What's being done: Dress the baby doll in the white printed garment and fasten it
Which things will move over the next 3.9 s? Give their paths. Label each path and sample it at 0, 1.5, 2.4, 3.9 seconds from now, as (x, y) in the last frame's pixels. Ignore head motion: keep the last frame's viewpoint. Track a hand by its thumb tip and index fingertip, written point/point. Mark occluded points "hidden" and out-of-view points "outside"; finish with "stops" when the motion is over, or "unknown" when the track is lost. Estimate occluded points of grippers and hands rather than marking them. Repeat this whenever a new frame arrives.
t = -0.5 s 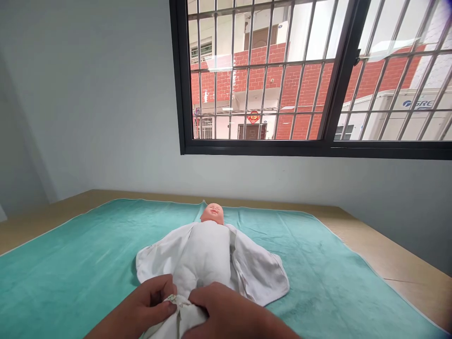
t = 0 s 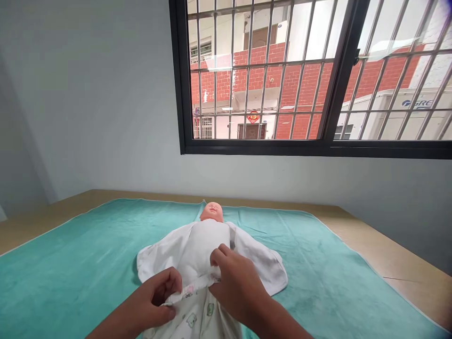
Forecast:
white printed baby pants: (194, 315) (177, 321) (203, 319) (214, 287)
left hand: (173, 315)/(173, 296) (164, 307)/(166, 291) outside/(173, 313) (190, 259)/(197, 257)
right hand: (223, 287)/(215, 272) (185, 334)/(198, 325) (237, 315)/(233, 300) (237, 257)/(230, 252)

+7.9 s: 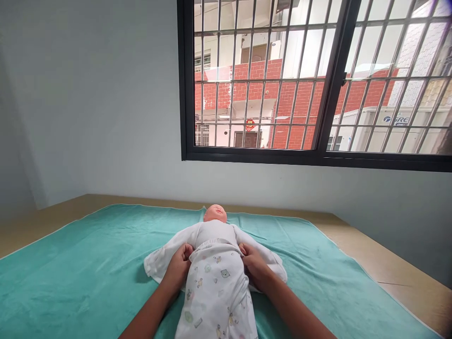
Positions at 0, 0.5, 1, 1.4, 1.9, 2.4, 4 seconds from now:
left hand: (200, 257)/(191, 258) (196, 255)/(191, 258) (198, 261)/(194, 258) (197, 254)/(188, 259) (194, 247)/(192, 248) (195, 247)/(200, 243) (192, 234)/(191, 239)
right hand: (240, 266)/(246, 256) (236, 262)/(242, 256) (238, 254)/(239, 253) (234, 247)/(238, 253) (234, 247)/(233, 229) (235, 242)/(233, 242) (233, 233)/(235, 240)

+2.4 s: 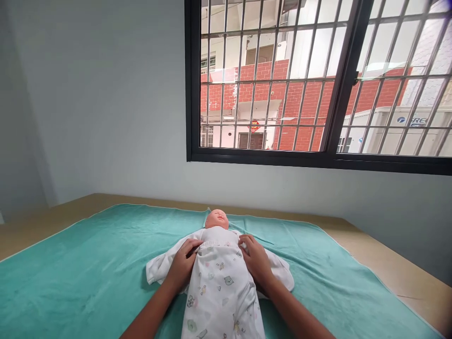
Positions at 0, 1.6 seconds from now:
left hand: (200, 249)/(204, 246) (196, 236)/(196, 240)
right hand: (240, 245)/(238, 245) (238, 236)/(240, 243)

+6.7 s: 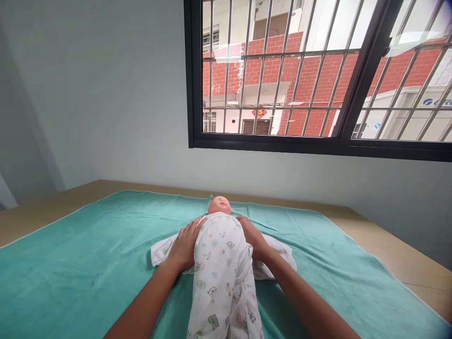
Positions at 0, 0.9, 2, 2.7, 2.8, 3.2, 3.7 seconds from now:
left hand: (200, 246)/(206, 220) (200, 239)/(207, 223) (198, 239)/(206, 222) (198, 238)/(206, 222) (198, 239)/(206, 222) (199, 233)/(206, 221) (203, 227)/(202, 229)

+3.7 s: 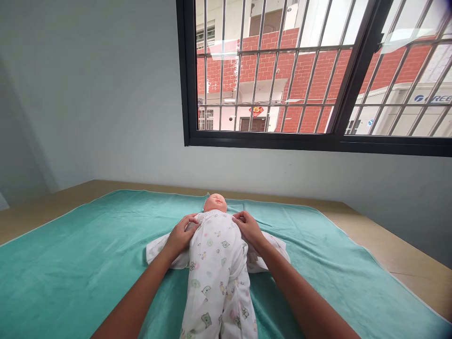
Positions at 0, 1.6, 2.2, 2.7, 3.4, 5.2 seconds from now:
white printed baby pants: (218, 271) (216, 278) (213, 270) (215, 273) (215, 274) (214, 287)
right hand: (234, 218)/(235, 220) outside outside unknown

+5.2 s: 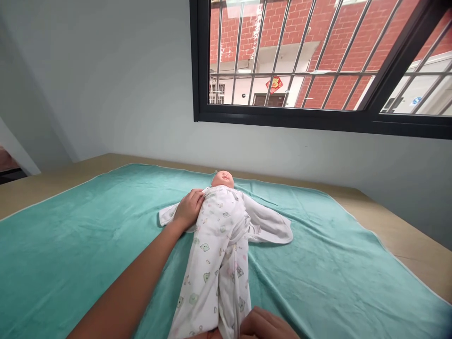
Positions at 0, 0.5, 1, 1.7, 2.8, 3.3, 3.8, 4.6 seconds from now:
left hand: (203, 197)/(207, 196) (203, 197)/(207, 197) (206, 200)/(202, 202) (202, 209)/(196, 220) (199, 216)/(194, 227) (216, 238)/(214, 235) (243, 179)/(238, 187) (187, 248)/(185, 257)

